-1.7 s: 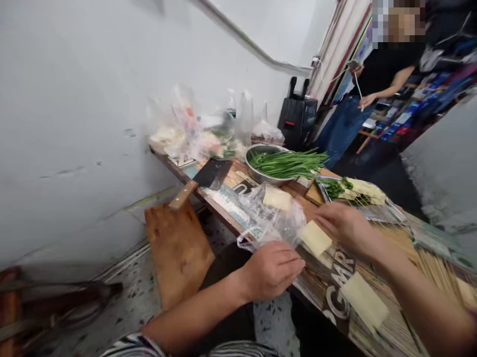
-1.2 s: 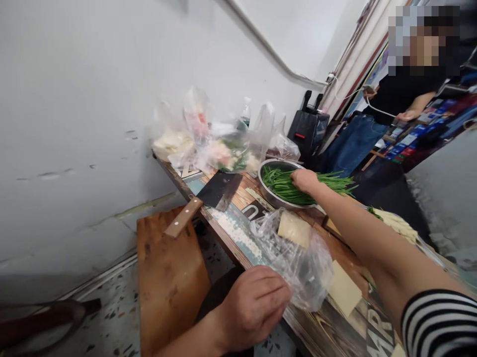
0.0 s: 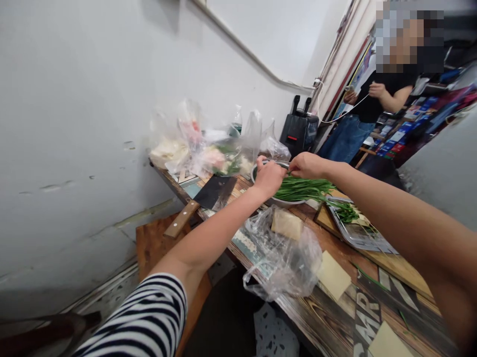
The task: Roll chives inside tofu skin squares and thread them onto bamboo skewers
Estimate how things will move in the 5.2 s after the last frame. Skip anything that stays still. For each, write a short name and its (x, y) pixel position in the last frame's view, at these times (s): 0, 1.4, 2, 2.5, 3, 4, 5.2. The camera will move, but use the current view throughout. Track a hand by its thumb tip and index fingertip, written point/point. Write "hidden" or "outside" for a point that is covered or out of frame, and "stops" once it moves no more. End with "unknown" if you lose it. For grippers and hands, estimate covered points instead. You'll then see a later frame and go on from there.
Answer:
small bunch of chives: (284, 167) (299, 172) (296, 182) (311, 192) (329, 198) outside outside
left hand: (286, 173)/(284, 179) (300, 168)/(299, 161) (311, 174)/(314, 182) (310, 188)/(320, 197) (333, 188)/(343, 188) outside outside
right hand: (294, 173)/(290, 175) (297, 163)/(300, 168) (305, 161)/(314, 165) (329, 164)/(325, 171) (326, 230)/(315, 221) outside outside

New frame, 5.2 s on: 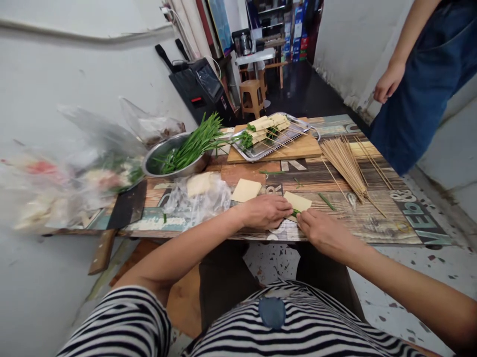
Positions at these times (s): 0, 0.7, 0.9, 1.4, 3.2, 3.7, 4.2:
tofu skin square: (297, 203) (293, 207) (294, 207) (292, 208) (289, 207) stops
left hand: (286, 223)/(294, 222) (294, 218)/(297, 224) (294, 217)/(297, 221) (291, 217)/(294, 218) (288, 223)/(293, 217) (291, 215)/(289, 220) (288, 215)/(290, 213)
right hand: (301, 226)/(301, 228) (305, 218)/(302, 221) (306, 217)/(304, 219) (297, 218)/(299, 224) unknown

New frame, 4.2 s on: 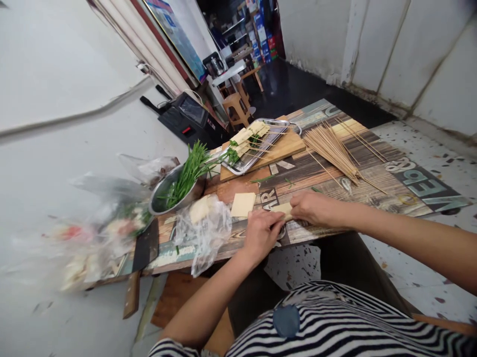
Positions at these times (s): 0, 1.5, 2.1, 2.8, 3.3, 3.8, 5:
tofu skin square: (283, 210) (284, 210) (284, 209) (286, 208) (292, 204) stops
bamboo skewer: (328, 174) (328, 174) (328, 174) (328, 174) (328, 174) hidden (314, 228)
left hand: (284, 219)/(286, 216) (281, 216)/(283, 217) (278, 211)/(279, 211) (282, 210)/(279, 217) (291, 209)/(289, 209) stops
right hand: (291, 217)/(302, 221) (293, 216)/(296, 216) (292, 212)/(294, 212) (294, 210)/(293, 208) (305, 185)/(306, 188) unknown

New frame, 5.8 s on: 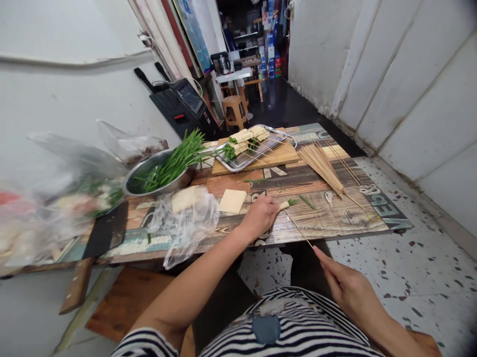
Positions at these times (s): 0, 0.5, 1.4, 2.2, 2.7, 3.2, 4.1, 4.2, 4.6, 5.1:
tofu skin square: (282, 206) (283, 205) (282, 205) (301, 174) (294, 177) stops
small bunch of chives: (292, 202) (292, 202) (292, 200) (304, 170) (293, 171) stops
bamboo skewer: (300, 230) (299, 229) (286, 212) (303, 194) (315, 182) stops
tofu skin square: (233, 200) (233, 200) (233, 200) (233, 200) (231, 199) (231, 197) (267, 212) (266, 213) (266, 208) (266, 208)
left hand: (280, 208)/(280, 213) (283, 207)/(280, 214) (281, 210)/(280, 214) (301, 182)/(296, 177) (257, 245)/(258, 232) (249, 250)/(255, 237) (265, 258)/(261, 229) (268, 256)/(261, 228) (240, 249)/(240, 230) (163, 248)/(163, 238)
right hand: (326, 268)/(312, 248) (323, 264)/(310, 245) (302, 230)/(291, 217) unknown

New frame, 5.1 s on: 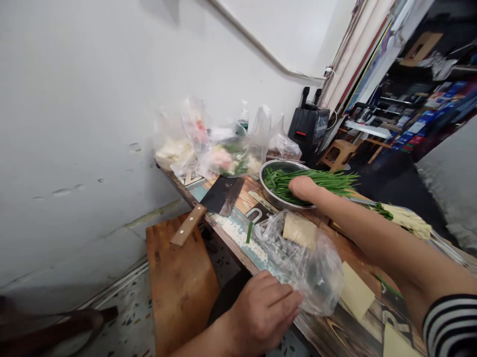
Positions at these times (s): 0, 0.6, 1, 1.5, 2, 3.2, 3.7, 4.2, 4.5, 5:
small bunch of chives: hidden (294, 174) (298, 171) (299, 171) (323, 192) outside outside outside outside outside
left hand: (298, 312)/(307, 300) (284, 185)/(285, 180) (291, 173)/(291, 179) (295, 173)/(295, 176) (309, 178)/(307, 183) outside outside unknown
right hand: (294, 191)/(294, 191) (300, 176)/(300, 177) (304, 174)/(301, 171) (304, 175)/(304, 174) (307, 178)/(318, 180) outside outside outside outside outside

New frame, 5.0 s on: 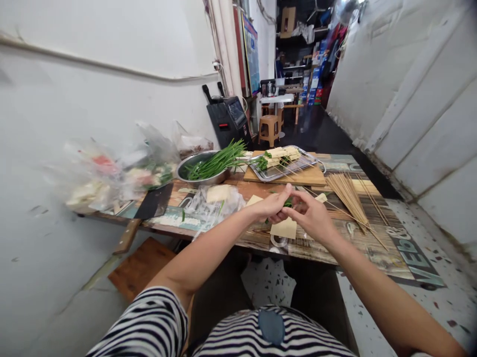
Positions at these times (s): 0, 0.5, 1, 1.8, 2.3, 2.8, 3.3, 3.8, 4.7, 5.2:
tofu skin square: (284, 228) (284, 228) (284, 228) (284, 228) (285, 218) (285, 218) (285, 218) (280, 219) stops
small bunch of chives: (288, 203) (287, 210) (286, 217) (286, 227) (285, 227) (283, 226) (283, 227) hidden hidden hidden
left hand: (293, 183)/(299, 210) (292, 188)/(295, 217) (284, 217)/(288, 214) (284, 229)/(286, 231) (284, 226)/(284, 232) (277, 231)/(283, 231) (282, 229)/(282, 231) (280, 231)/(285, 229) (281, 227)/(284, 225) (282, 230)/(282, 230)
right hand: (283, 208)/(285, 195) (282, 212)/(280, 209) (289, 217)/(290, 218) (288, 234)/(292, 237) (287, 229)/(286, 231) (287, 237)/(289, 240) (285, 232)/(290, 235) (287, 228)/(288, 234) (285, 232)/(287, 234) (283, 228)/(288, 233)

